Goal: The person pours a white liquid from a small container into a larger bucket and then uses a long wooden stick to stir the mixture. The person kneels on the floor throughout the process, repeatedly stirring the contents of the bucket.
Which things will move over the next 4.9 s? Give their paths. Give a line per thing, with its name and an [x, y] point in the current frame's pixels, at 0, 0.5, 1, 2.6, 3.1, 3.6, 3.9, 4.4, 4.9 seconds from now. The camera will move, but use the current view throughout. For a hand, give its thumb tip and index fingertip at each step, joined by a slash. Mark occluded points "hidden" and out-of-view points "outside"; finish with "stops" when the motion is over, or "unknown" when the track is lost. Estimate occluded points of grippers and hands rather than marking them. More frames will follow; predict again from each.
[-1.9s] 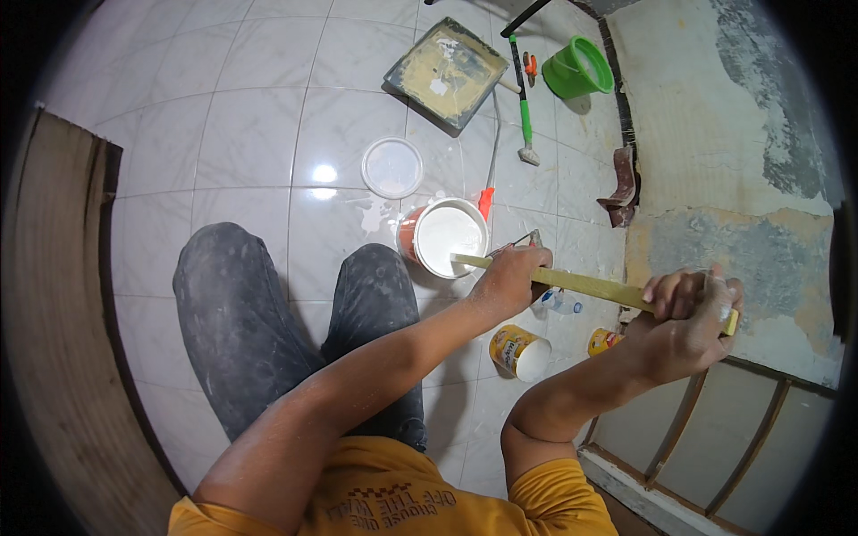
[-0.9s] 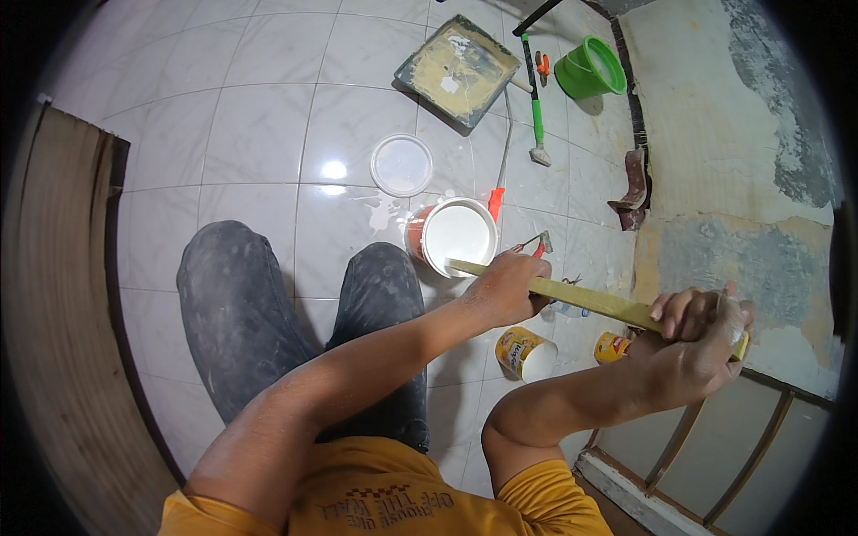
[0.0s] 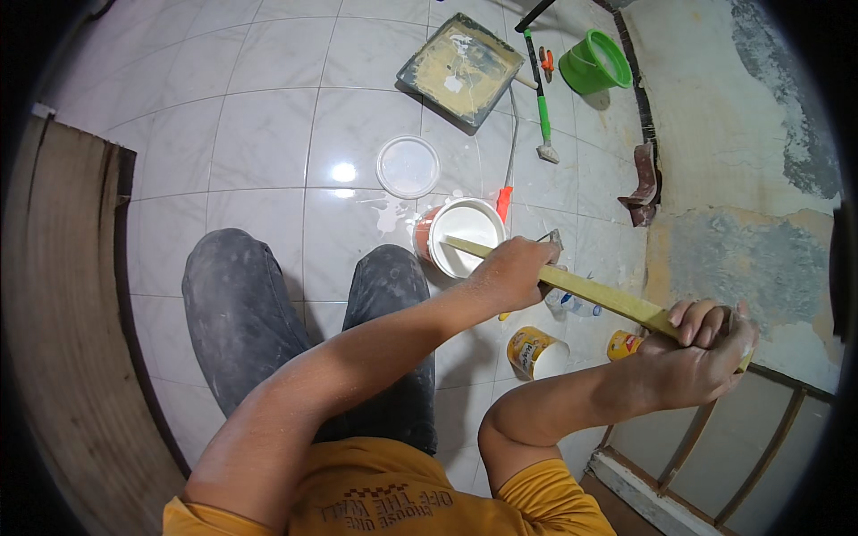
long wooden stick: [586, 288] [589, 299] [594, 279] [588, 273] [586, 278] [586, 302] [586, 277] [579, 305] [590, 289]
left hand: [560, 273]/[544, 269] [567, 284]/[543, 279] [579, 263]/[559, 262] [563, 243]/[547, 251] [550, 246]/[533, 248] [555, 277]/[535, 282] [557, 243]/[540, 245] [549, 282]/[528, 283] [574, 273]/[551, 274]
right hand: [748, 309]/[726, 329] [742, 308]/[720, 345] [740, 290]/[724, 328] [722, 251]/[716, 299] [745, 285]/[728, 317] [748, 304]/[722, 338] [739, 293]/[714, 330] [748, 313]/[722, 337] [730, 271]/[714, 326]

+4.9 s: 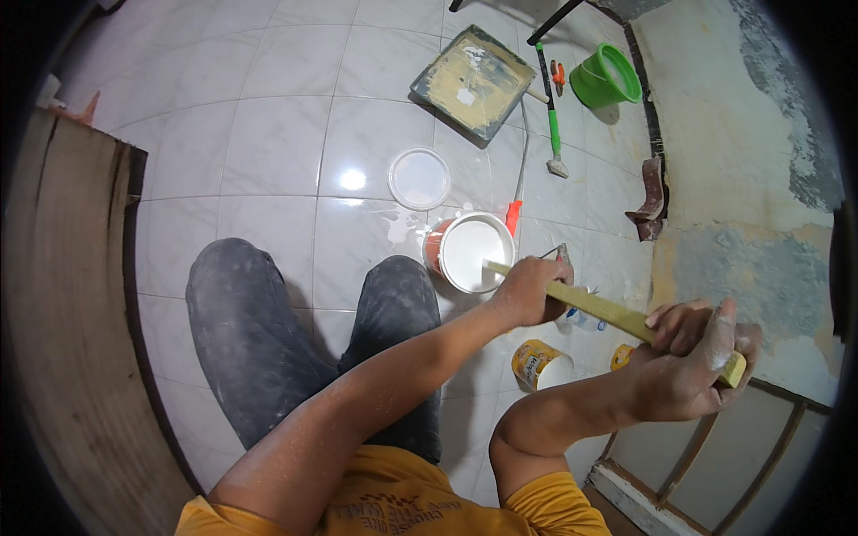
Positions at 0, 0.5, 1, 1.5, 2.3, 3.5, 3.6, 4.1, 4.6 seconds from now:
long wooden stick: [597, 307] [591, 278] [577, 302] [574, 320] [583, 305] [584, 327] [584, 327] [596, 307] [580, 300]
left hand: [581, 290]/[558, 290] [573, 258]/[551, 258] [560, 287]/[524, 278] [558, 295]/[524, 294] [560, 276]/[537, 278] [556, 304]/[537, 302] [547, 300]/[529, 298] [573, 287]/[556, 287] [557, 250]/[543, 256]
right hand: [731, 296]/[713, 347] [736, 288]/[715, 328] [733, 322]/[695, 367] [731, 361]/[705, 385] [737, 340]/[708, 372] [718, 318]/[703, 362] [732, 324]/[709, 363] [727, 310]/[706, 354] [713, 333]/[699, 360]

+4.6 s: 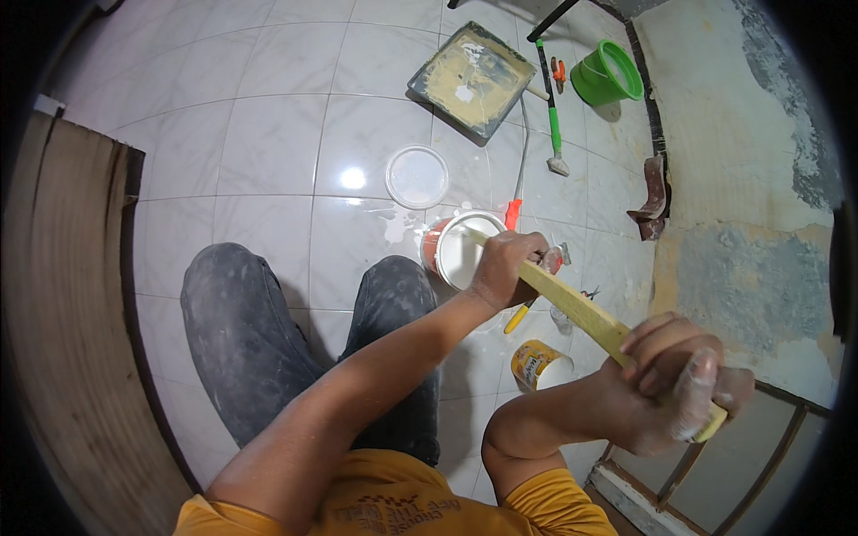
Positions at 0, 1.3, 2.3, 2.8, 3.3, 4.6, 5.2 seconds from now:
long wooden stick: [576, 306] [586, 285] [629, 300] [571, 261] [553, 287] [540, 284] [587, 216]
left hand: [555, 252]/[541, 258] [562, 266]/[552, 257] [549, 298]/[547, 294] [543, 253]/[543, 250] [520, 277]/[519, 267] [520, 283]/[519, 276] [513, 246]/[508, 239]
right hand: [714, 347]/[699, 374] [708, 301]/[683, 321] [672, 293]/[661, 321] [675, 254]/[664, 282] [675, 295]/[662, 316] [643, 239]/[648, 291] [649, 233]/[650, 257]

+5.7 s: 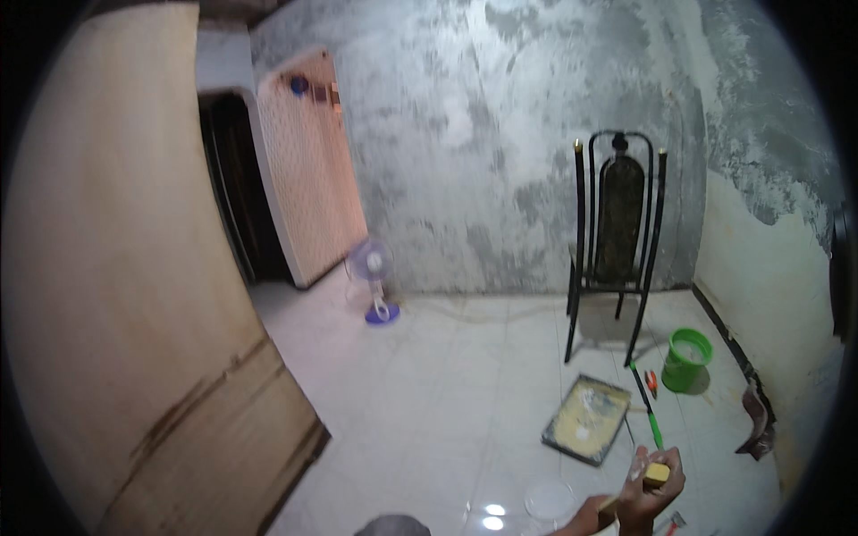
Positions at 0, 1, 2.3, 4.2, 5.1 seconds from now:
long wooden stick: [630, 492] [621, 524] [650, 516] [688, 531] [667, 512]
left hand: [621, 510]/[617, 508] outside [650, 519]/[639, 522] [696, 530]/[697, 521] [667, 515]/[667, 505]
right hand: [643, 453]/[650, 473] [644, 469]/[653, 492] [698, 460]/[690, 485] unknown

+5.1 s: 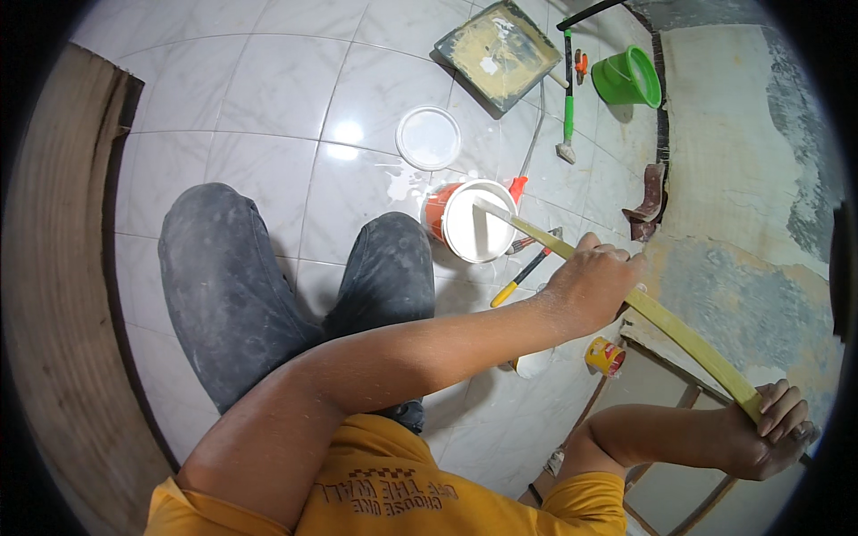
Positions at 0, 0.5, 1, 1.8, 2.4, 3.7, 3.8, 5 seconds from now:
long wooden stick: [635, 299] [634, 300] [659, 321] [599, 291] [609, 291] [569, 296] [569, 300] [520, 351]
left hand: [618, 287]/[625, 275] [684, 337]/[695, 326] [644, 321]/[655, 301] [549, 276]/[557, 256] [547, 275]/[558, 253] [528, 286]/[540, 262] [524, 287]/[537, 264] [495, 332]/[492, 321]

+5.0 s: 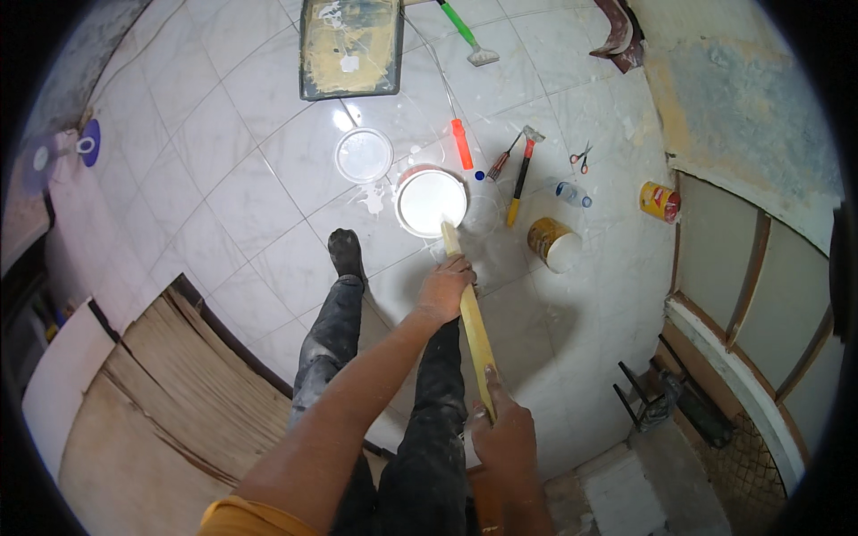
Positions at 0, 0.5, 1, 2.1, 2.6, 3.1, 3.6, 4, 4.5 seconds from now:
long wooden stick: [472, 316] [469, 294] [464, 296] [463, 285] [476, 298] [481, 294] [485, 310] [482, 284] [473, 313]
left hand: [473, 291]/[470, 280] [463, 260]/[463, 249] [457, 263]/[449, 257] [460, 249]/[451, 245] [469, 262]/[459, 257] [469, 251]/[460, 246] [479, 269]/[469, 266] [473, 237]/[465, 235] [467, 269]/[458, 266]
right hand: [477, 407]/[494, 374] [480, 384]/[492, 351] [497, 373]/[494, 344] [477, 357]/[487, 327] [512, 377]/[520, 346] [512, 376]/[522, 344] [507, 388]/[518, 358] [507, 372]/[518, 336] [496, 396]/[504, 365]

